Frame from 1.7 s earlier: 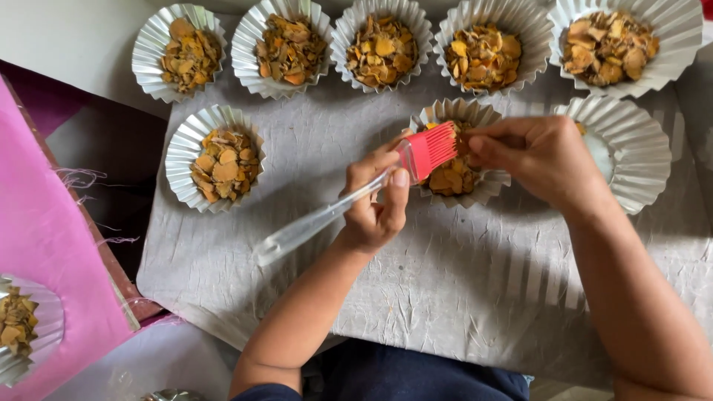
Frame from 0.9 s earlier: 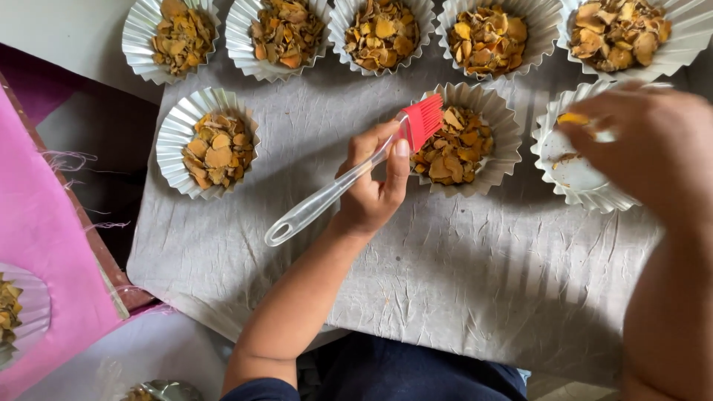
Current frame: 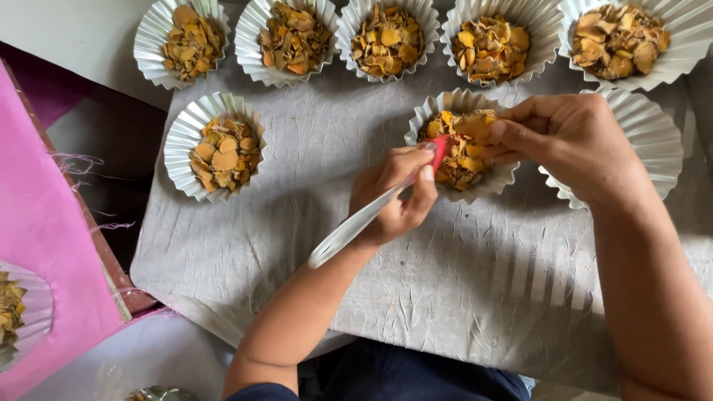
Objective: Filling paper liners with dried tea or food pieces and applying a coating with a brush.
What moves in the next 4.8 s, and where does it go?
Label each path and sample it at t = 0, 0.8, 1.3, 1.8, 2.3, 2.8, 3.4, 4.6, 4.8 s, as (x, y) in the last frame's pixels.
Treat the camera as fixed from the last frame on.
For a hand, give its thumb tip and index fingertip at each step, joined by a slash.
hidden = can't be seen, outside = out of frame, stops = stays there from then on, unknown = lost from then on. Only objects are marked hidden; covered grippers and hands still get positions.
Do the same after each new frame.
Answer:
red silicone brush with clear handle: (379, 204) (372, 188) (377, 191) (362, 173) (354, 174) (367, 181) (406, 190) (365, 181) (366, 181)
dried turmeric slices: (477, 126) (565, 153) (565, 153) (565, 153) hidden hidden hidden hidden hidden
dried turmeric slices: hidden hidden hidden hidden hidden (467, 136) (494, 123) hidden hidden
left hand: (428, 174)/(429, 157) (414, 163)/(408, 141) (419, 166)/(415, 143) (412, 157)/(407, 133) (402, 152)/(393, 127) (415, 163)/(407, 139) (440, 177)/(442, 156) (414, 152)/(410, 133) (414, 159)/(407, 137)
right hand: (496, 138)/(490, 134) (558, 116)/(581, 103) (475, 135)/(490, 142) (594, 141)/(594, 132) (476, 137)/(472, 120) (479, 139)/(466, 120) (499, 142)/(485, 117) (459, 145)/(451, 125) (465, 145)/(454, 120)

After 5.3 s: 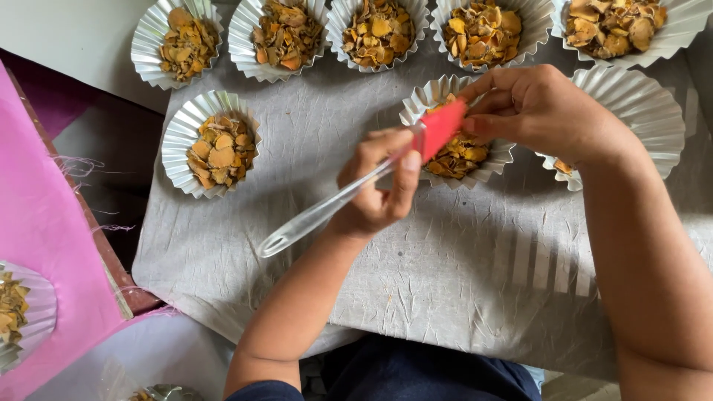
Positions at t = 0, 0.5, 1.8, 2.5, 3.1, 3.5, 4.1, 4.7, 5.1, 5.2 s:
red silicone brush with clear handle: (368, 179) (370, 174) (370, 171) (359, 165) (359, 165) (367, 166) (372, 170) (363, 166) stops
dried turmeric slices: (465, 114) (593, 141) hidden hidden hidden hidden hidden hidden hidden hidden
dried turmeric slices: hidden hidden (473, 116) (590, 118) hidden hidden hidden hidden hidden hidden
dried turmeric slices: hidden hidden hidden hidden hidden (466, 115) (509, 105) hidden hidden hidden
left hand: (416, 161)/(414, 143) (414, 152)/(412, 132) (416, 154)/(413, 133) (407, 146)/(401, 124) (405, 137)/(401, 121) (415, 153)/(410, 130) (419, 154)/(413, 129) (409, 140)/(403, 122) (410, 147)/(401, 123) (408, 146)/(399, 124)
right hand: (467, 128)/(454, 106) (594, 128)/(594, 96) (464, 127)/(448, 108) (576, 113)/(596, 96) (435, 143)/(448, 139) (468, 124)/(458, 115) (511, 110)/(501, 68) (441, 175)/(465, 154) (460, 138)/(456, 126) (458, 131)/(455, 120)

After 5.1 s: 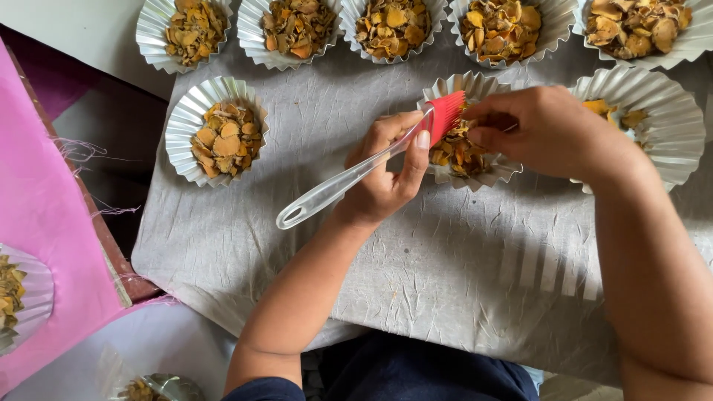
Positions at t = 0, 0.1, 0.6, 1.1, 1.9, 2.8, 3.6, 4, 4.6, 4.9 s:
red silicone brush with clear handle: (374, 162) (373, 163) (372, 160) (373, 158) (375, 160) (357, 161) (372, 157) (374, 156) (365, 160) (364, 161)
dried turmeric slices: (467, 126) (467, 118) (466, 109) (458, 135) (584, 110) hidden hidden hidden hidden hidden
dried turmeric slices: hidden hidden hidden hidden hidden (458, 136) (503, 99) (622, 134) hidden hidden
left hand: (424, 142)/(416, 118) (423, 142)/(414, 119) (422, 139)/(413, 115) (422, 131)/(418, 114) (425, 143)/(421, 121) (406, 130)/(401, 111) (426, 144)/(421, 123) (426, 145)/(421, 125) (417, 141)/(410, 119) (416, 143)/(407, 118)
right hand: (473, 136)/(469, 124) (472, 129)/(469, 117) (471, 105)/(468, 119) (452, 153)/(454, 132) (589, 113)/(579, 99) (444, 139)/(453, 129) (528, 102)/(520, 91) (631, 144)/(636, 120) (461, 166)/(464, 139) (473, 139)/(463, 130)

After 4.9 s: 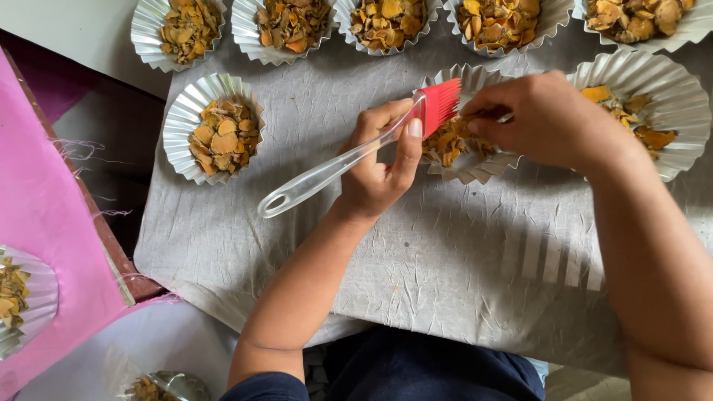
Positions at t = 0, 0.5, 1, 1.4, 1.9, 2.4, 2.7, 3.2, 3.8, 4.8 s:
red silicone brush with clear handle: (363, 150) (366, 158) (375, 165) (373, 158) (367, 140) (356, 133) (355, 139) (368, 150) (361, 143) (383, 151)
dried turmeric slices: (468, 126) (488, 103) (657, 73) (613, 129) hidden hidden hidden hidden hidden hidden
dried turmeric slices: hidden hidden hidden hidden hidden hidden (464, 114) (546, 85) hidden hidden
left hand: (416, 131)/(407, 106) (422, 139)/(416, 119) (425, 147)/(421, 121) (425, 139)/(419, 116) (410, 115)/(405, 94) (401, 112)/(393, 89) (407, 121)/(397, 96) (423, 134)/(419, 112) (409, 123)/(401, 98) (427, 140)/(422, 115)
right hand: (474, 127)/(464, 118) (489, 98)/(480, 83) (658, 62)/(629, 53) (613, 79)/(619, 63) (431, 161)/(453, 110) (433, 139)/(442, 135) (467, 117)/(458, 108) (558, 99)/(538, 68) (475, 155)/(476, 115) (487, 95)/(475, 90)

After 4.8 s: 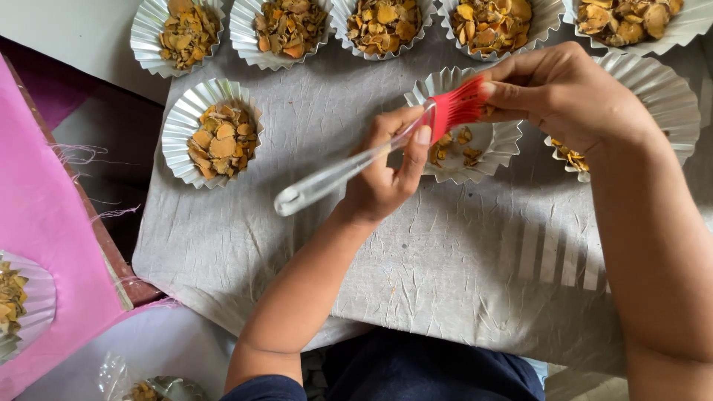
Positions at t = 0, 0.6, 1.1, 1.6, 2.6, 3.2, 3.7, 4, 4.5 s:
red silicone brush with clear handle: (381, 150) (370, 145) (376, 134) (377, 132) (367, 135) (378, 155) (403, 166) (386, 163) (354, 138)
dried turmeric slices: (487, 100) (629, 113) hidden hidden hidden hidden hidden hidden hidden
dried turmeric slices: hidden hidden hidden (447, 140) (463, 129) (500, 84) (620, 123) hidden hidden
left hand: (424, 140)/(419, 115) (421, 130)/(418, 108) (412, 114)/(410, 92) (412, 112)/(409, 92) (407, 115)/(402, 92) (428, 145)/(427, 119) (453, 167)/(454, 141) (436, 148)/(435, 133) (395, 118)/(392, 87)
right hand: (482, 95)/(471, 91) (625, 104)/(630, 94) (470, 167)/(468, 152) (428, 164)/(453, 112) (453, 136)/(447, 127) (513, 100)/(505, 82) (619, 123)/(619, 108) (602, 108)/(606, 106) (443, 175)/(440, 116)

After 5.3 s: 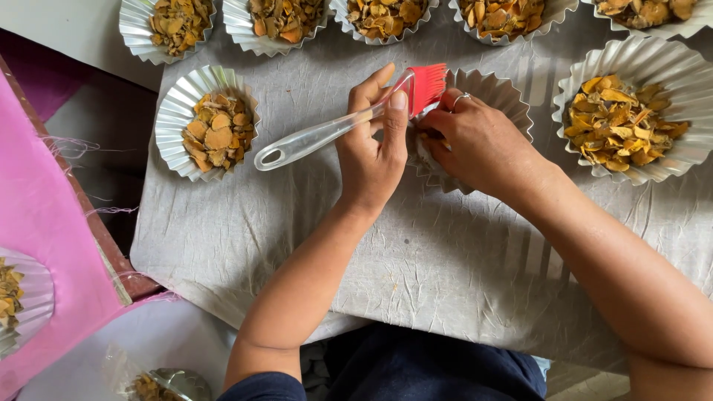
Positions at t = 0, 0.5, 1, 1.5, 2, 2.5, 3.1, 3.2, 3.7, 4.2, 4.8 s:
red silicone brush with clear handle: (354, 119) (345, 132) (376, 140) (375, 131) (390, 115) (343, 128) (335, 116) (335, 116) (323, 114) (320, 114) (339, 118)
dried turmeric slices: (432, 136) (458, 108) (585, 110) hidden hidden hidden hidden hidden hidden hidden hidden
dried turmeric bits: hidden (450, 141) (450, 141) (450, 141) (450, 141) (450, 141) (438, 140) (437, 140) (427, 140) (425, 136) (574, 84)
left hand: (399, 100)/(391, 69) (392, 115)/(385, 81) (431, 129)/(433, 106) (434, 129)/(435, 115) (430, 132)/(420, 142) (383, 104)/(379, 74) (377, 97)/(375, 73) (376, 97)/(375, 72) (367, 93)/(365, 68) (364, 94)/(363, 69) (391, 104)/(400, 94)
right hand: (425, 140)/(418, 128) (462, 123)/(454, 109) (597, 114)/(583, 96) (605, 105)/(606, 81) (577, 108)/(577, 85) (421, 163)/(443, 137) (409, 133)/(422, 139) (421, 128)/(431, 138) (438, 127)/(439, 127) (436, 138)/(434, 135) (580, 92)/(581, 76)

